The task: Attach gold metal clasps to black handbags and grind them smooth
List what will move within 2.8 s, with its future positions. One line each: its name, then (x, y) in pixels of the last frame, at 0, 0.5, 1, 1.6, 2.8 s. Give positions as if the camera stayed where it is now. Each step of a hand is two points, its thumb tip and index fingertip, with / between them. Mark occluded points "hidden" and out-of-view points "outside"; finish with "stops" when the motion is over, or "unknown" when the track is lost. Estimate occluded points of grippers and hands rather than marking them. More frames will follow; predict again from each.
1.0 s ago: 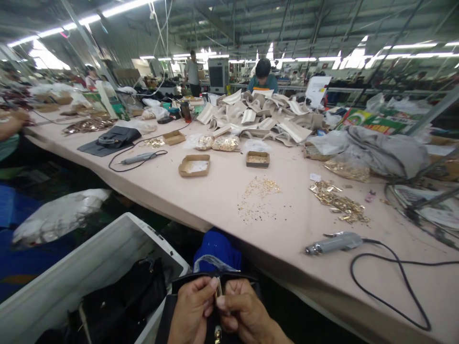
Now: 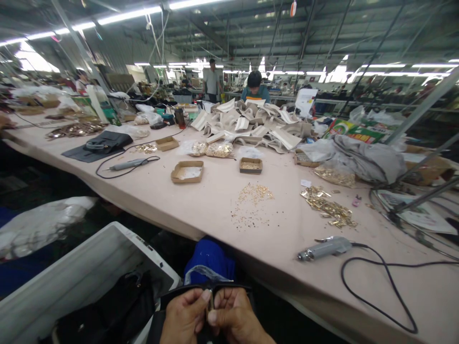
black handbag: (207, 329) outside outside outside (208, 332)
gold clasp front piece: (211, 299) (206, 301) (206, 279) (208, 278) (200, 276)
left hand: (212, 289)/(210, 303) (212, 285)/(206, 300) (206, 280)/(208, 276) (208, 288)/(215, 275) (204, 280)/(210, 277)
right hand: (207, 323)/(216, 309) (214, 317)/(202, 310) (210, 271)/(209, 279) (209, 271)/(207, 268) (199, 271)/(201, 275)

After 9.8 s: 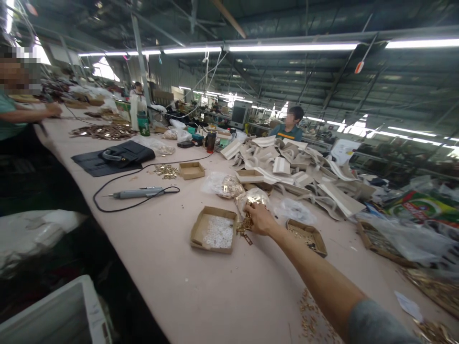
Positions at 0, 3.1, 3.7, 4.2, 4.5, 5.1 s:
clear plastic bag of gold plates: (253, 202) (270, 239) stops
right hand: (253, 226)/(245, 212) outside/(282, 341) (280, 343)/(286, 338) outside unknown

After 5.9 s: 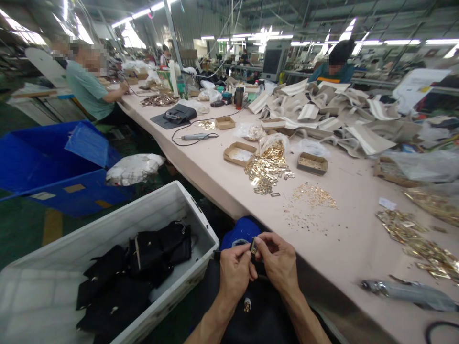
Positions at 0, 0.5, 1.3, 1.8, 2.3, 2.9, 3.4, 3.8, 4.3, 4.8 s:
black handbag: (248, 304) (247, 308) (255, 311) (263, 310) (257, 313) (255, 311) (255, 311) (255, 314) (255, 314) (264, 297)
gray corded electric rotary tool: (410, 292) (410, 292) (410, 292) (410, 292) (410, 292) (410, 292) (410, 292) (410, 292) (410, 292) (401, 289)
left hand: (252, 249)/(260, 249) (251, 252)/(260, 250) (256, 255)/(258, 247) (259, 258)/(263, 249) (255, 259)/(263, 251) (258, 256)/(263, 254) stops
right hand: (257, 238)/(256, 241) (255, 240)/(256, 242) (259, 243)/(257, 246) (263, 245)/(258, 242) (261, 245)/(257, 242) (261, 244)/(257, 242) (260, 246)/(256, 246) (254, 249)/(253, 246) (253, 248)/(252, 246) (427, 289)/(449, 302)

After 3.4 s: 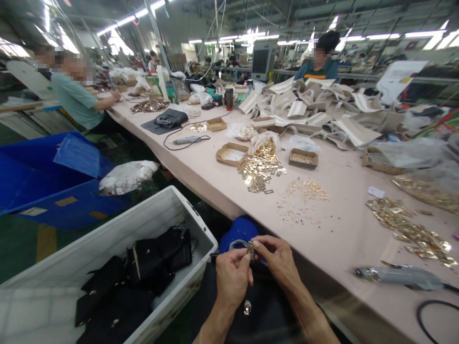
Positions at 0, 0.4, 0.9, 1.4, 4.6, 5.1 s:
black handbag: (251, 308) (251, 310) (251, 310) (260, 293) hidden hidden
gray corded electric rotary tool: (399, 276) (399, 276) (399, 276) (395, 274) (364, 239) (364, 239)
left hand: (253, 252)/(257, 252) (254, 252)/(257, 249) (254, 252)/(256, 253) (253, 252)/(246, 248) unknown
right hand: (253, 243)/(250, 244) (248, 246)/(247, 244) (247, 246)/(247, 244) (414, 270)/(435, 281) (367, 233)/(372, 236) (367, 233)/(371, 235)

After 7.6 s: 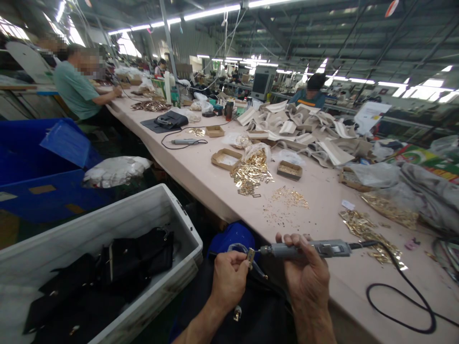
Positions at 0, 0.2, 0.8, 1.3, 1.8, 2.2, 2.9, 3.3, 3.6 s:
black handbag: (244, 308) (243, 307) (242, 310) (242, 312) (241, 314) (242, 317) stops
gray corded electric rotary tool: (306, 249) (304, 250) (299, 250) (298, 251) (299, 251) (304, 253) (310, 259) (313, 266) (308, 273)
left hand: (251, 259)/(254, 264) (250, 256)/(252, 266) (249, 255)/(249, 265) (247, 254)/(247, 266) (248, 256)/(247, 268) (251, 260)/(249, 272) (252, 261)/(250, 272) (252, 265)/(250, 270) (250, 269)/(250, 270)
right hand: (303, 239)/(306, 240) (304, 240)/(305, 243) (303, 241)/(303, 245) (302, 242)/(302, 246) (302, 242)/(302, 246) (303, 242)/(304, 245) (299, 249)/(306, 243) (288, 257)/(302, 248) (272, 264)/(290, 255)

